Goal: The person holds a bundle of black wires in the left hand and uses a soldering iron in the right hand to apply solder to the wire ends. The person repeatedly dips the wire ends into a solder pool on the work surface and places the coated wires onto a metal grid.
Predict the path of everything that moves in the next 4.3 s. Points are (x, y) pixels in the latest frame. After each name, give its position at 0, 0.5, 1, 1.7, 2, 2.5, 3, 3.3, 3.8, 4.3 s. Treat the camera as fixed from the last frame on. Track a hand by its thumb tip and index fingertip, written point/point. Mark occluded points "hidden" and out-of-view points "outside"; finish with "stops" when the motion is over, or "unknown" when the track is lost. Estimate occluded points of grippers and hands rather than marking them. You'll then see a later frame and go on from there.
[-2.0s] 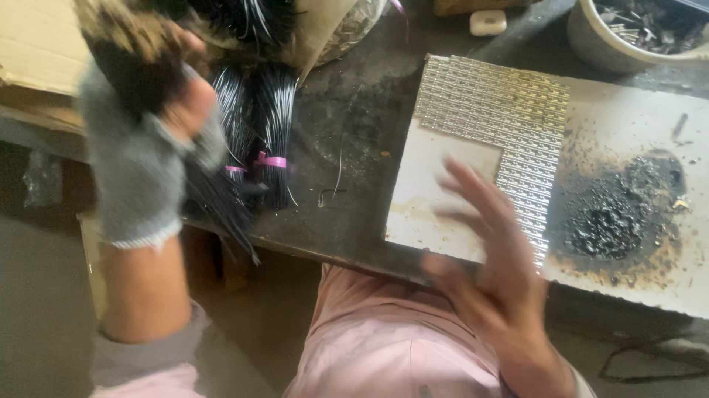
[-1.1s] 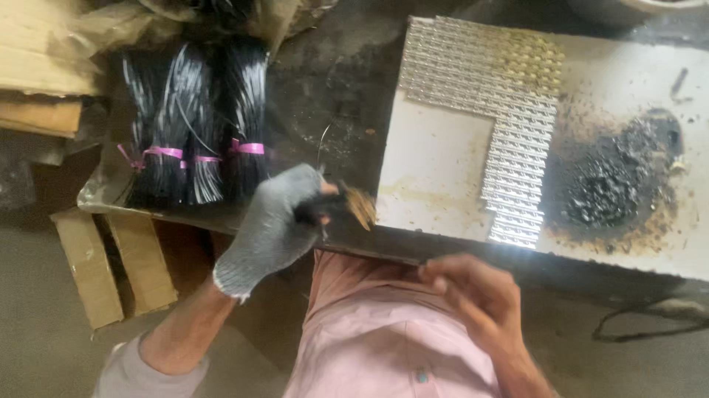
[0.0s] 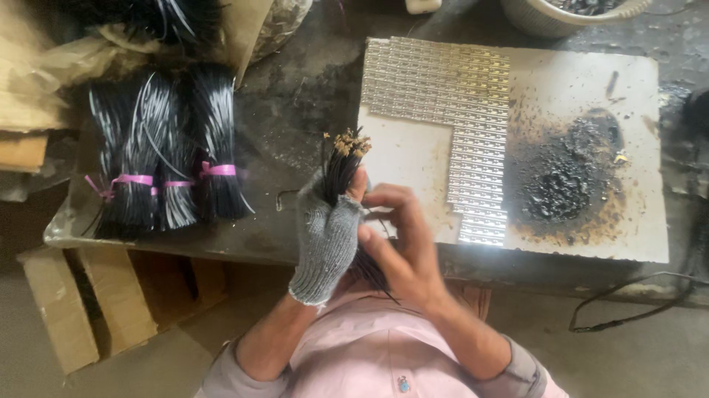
bundle of black wires: (343, 210) (351, 157) (432, 196) (363, 172) (374, 168) (390, 194) (366, 208) (368, 208) (367, 211) (374, 219)
left hand: (364, 174)/(367, 191) (381, 125)/(383, 121) (466, 194)/(451, 176) (377, 131)/(374, 125) (402, 123)/(403, 119) (421, 163)/(421, 155) (393, 187)/(395, 175) (393, 192)/(391, 175) (391, 197)/(388, 193) (397, 202)/(397, 198)
right hand: (361, 230)/(370, 194) (402, 276)/(421, 251) (372, 211)/(382, 185) (352, 227)/(361, 225) (358, 239)/(360, 225) (430, 272)/(433, 240) outside outside outside outside

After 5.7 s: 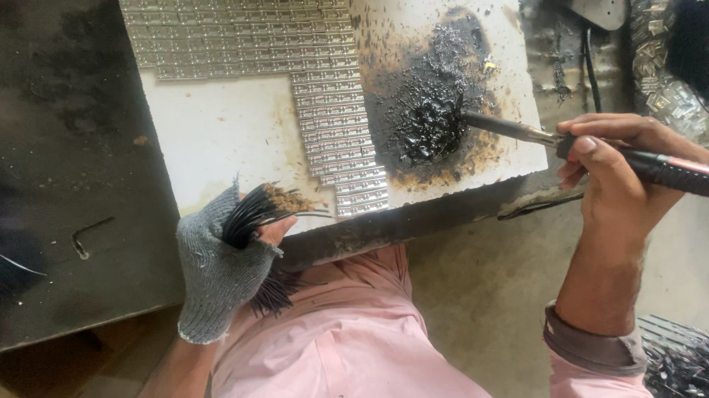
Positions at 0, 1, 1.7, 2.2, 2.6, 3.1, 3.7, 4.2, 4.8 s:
bundle of black wires: (246, 238) (252, 241) (277, 239) (275, 240) (267, 242) (168, 251) (260, 234) (286, 227) (290, 225)
soldering iron: (571, 145) (578, 148) (445, 244) (479, 220) (593, 188) (567, 144) (484, 226) (455, 233) (436, 255)
left hand: (289, 216)/(275, 211) (291, 215)/(282, 207) (295, 222)/(281, 220) (300, 220)/(280, 222) (301, 222)/(281, 217) (190, 206)/(180, 181) (301, 208)/(284, 213) (306, 204)/(289, 206) (306, 211)/(290, 209)
right hand: (588, 133)/(586, 132) (598, 163)/(589, 157) (473, 230)/(470, 224) (521, 219)/(514, 228) (635, 208)/(619, 200) (601, 150)/(592, 144) (524, 226)/(522, 228) (490, 233)/(486, 233) (480, 261)/(477, 253)

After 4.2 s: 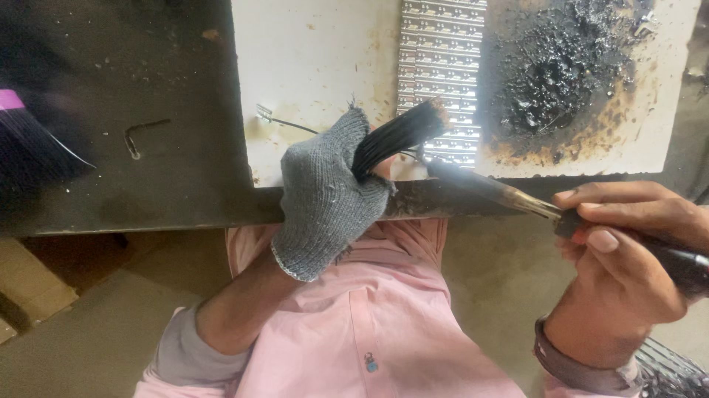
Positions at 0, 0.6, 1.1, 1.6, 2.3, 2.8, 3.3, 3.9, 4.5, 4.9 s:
bundle of black wires: (360, 171) (364, 170) (356, 174) (232, 148) (332, 171) (343, 168) (345, 164) (182, 144) (336, 152) (347, 150)
soldering iron: (567, 220) (534, 239) outside outside (610, 215) (568, 205) (629, 187) outside (581, 205) (559, 186)
left hand: (387, 150)/(369, 147) (384, 158)/(369, 151) (383, 152)/(370, 156) (265, 100)/(255, 69) (382, 137)/(365, 132) (374, 139)/(359, 133) (373, 138)/(361, 128) (203, 91)/(199, 75) (379, 118)/(362, 118) (365, 130)/(359, 116)
right hand: (604, 230)/(594, 228) (578, 257)/(574, 247) outside outside (606, 214)/(642, 218) (591, 193)/(586, 186) (652, 196)/(656, 179) outside (606, 192)/(626, 203) (581, 171)/(581, 181)

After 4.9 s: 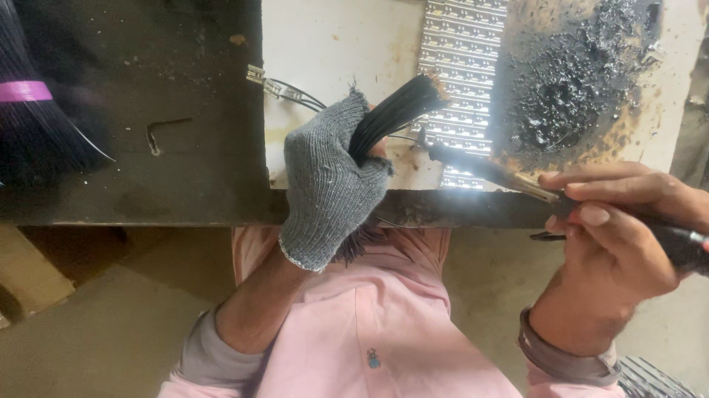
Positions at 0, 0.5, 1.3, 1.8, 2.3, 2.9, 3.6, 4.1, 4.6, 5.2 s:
bundle of black wires: (360, 157) (361, 157) (268, 140) (337, 135) (344, 137) (341, 138) (330, 150) (350, 148) (366, 149) (365, 155)
soldering iron: (563, 202) (570, 183) outside (580, 192) (550, 184) outside (708, 184) (617, 210) (596, 207) (614, 206)
left hand: (379, 139)/(374, 126) (377, 140)/(376, 120) (288, 90)/(286, 77) (371, 104)/(365, 105) (373, 112)/(369, 103) (367, 114)/(364, 105) (368, 122)/(364, 112) (398, 122)/(391, 116) (412, 125)/(389, 125) (409, 131)/(391, 127)
right hand: (584, 188)/(584, 199) (605, 190)/(609, 184) outside (627, 191)/(619, 201) (581, 172)/(575, 169) outside outside (625, 199)/(658, 210) (594, 202)/(632, 205) (598, 204)/(651, 208)

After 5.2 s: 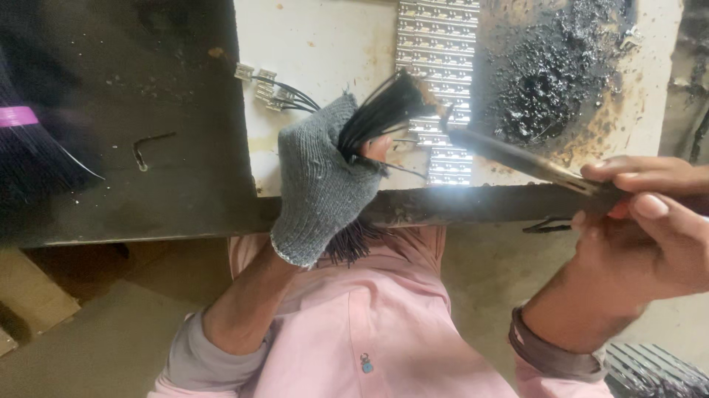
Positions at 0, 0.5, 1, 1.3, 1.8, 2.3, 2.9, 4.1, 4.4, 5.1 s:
bundle of black wires: (348, 157) (351, 158) (354, 157) (344, 157) (210, 149) (330, 140) (348, 140) (164, 148) (262, 160) (311, 131)
soldering iron: (600, 193) (561, 196) (634, 171) outside (697, 146) (598, 182) (556, 171) (688, 174) (688, 174) (698, 173)
left hand: (390, 130)/(372, 128) (387, 136)/(369, 132) (386, 137)/(369, 134) (380, 137)/(362, 137) (243, 108)/(239, 96) (373, 115)/(361, 115) (376, 119)/(362, 107) (219, 83)/(208, 64) (282, 120)/(282, 103) (352, 104)/(341, 102)
right hand: (585, 191)/(636, 193) (578, 185)/(582, 199) (649, 182)/(646, 182) outside outside (622, 183)/(640, 188) (588, 153)/(579, 178) outside outside outside/(703, 181)

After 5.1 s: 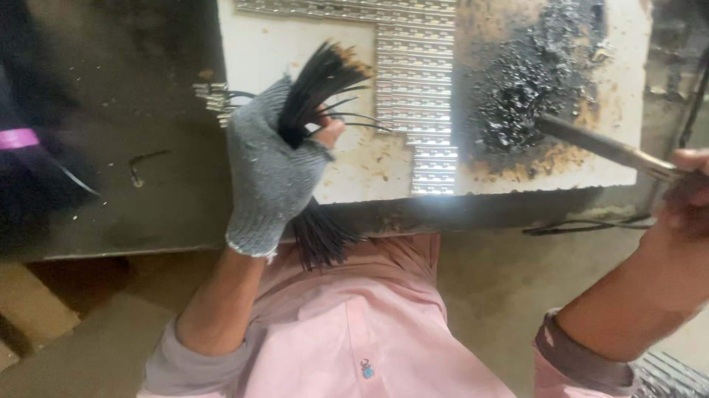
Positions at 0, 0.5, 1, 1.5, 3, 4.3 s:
bundle of black wires: (297, 146) (306, 145) (309, 145) (299, 148) (323, 149) (326, 148)
soldering iron: (681, 179) (526, 164) (513, 162) (694, 198) (602, 179) (703, 199)
left hand: (336, 120)/(325, 118) (338, 122)/(322, 117) (338, 123)/(325, 117) (325, 123)/(315, 120) (370, 121)/(347, 131) (358, 124)/(339, 121)
right hand: (703, 187)/(687, 186) (547, 143)/(546, 159) (548, 146)/(540, 152) outside/(706, 201) (629, 181)/(633, 184) outside

